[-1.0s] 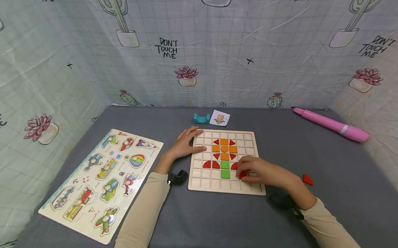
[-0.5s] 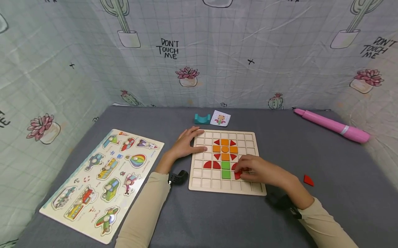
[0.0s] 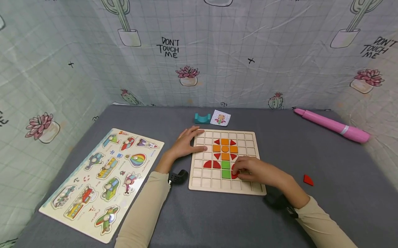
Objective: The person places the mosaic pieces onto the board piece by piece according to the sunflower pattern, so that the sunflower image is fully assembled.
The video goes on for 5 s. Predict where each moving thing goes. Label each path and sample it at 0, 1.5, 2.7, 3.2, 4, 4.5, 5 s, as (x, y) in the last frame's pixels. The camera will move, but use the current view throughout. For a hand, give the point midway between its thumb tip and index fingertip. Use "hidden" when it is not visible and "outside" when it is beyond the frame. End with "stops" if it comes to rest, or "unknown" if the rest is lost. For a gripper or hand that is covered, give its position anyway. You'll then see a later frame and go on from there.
red quarter-circle mosaic piece: (308, 180) (308, 180) (289, 167) (285, 167) (277, 164) (263, 164) (244, 169)
right hand: (234, 178) (296, 172) (289, 169) (284, 169) (276, 167) (261, 167) (241, 172)

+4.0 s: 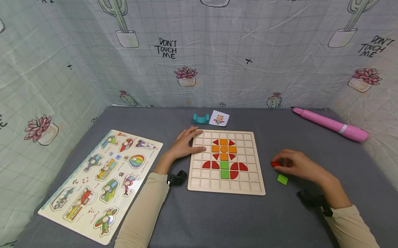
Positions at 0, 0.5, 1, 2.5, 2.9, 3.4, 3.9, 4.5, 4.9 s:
red quarter-circle mosaic piece: (275, 164) (262, 164) (243, 169) (217, 172) stops
right hand: (274, 167) (259, 167) (240, 172) (214, 177) (216, 177) (234, 175) (255, 172) (273, 177) (277, 180)

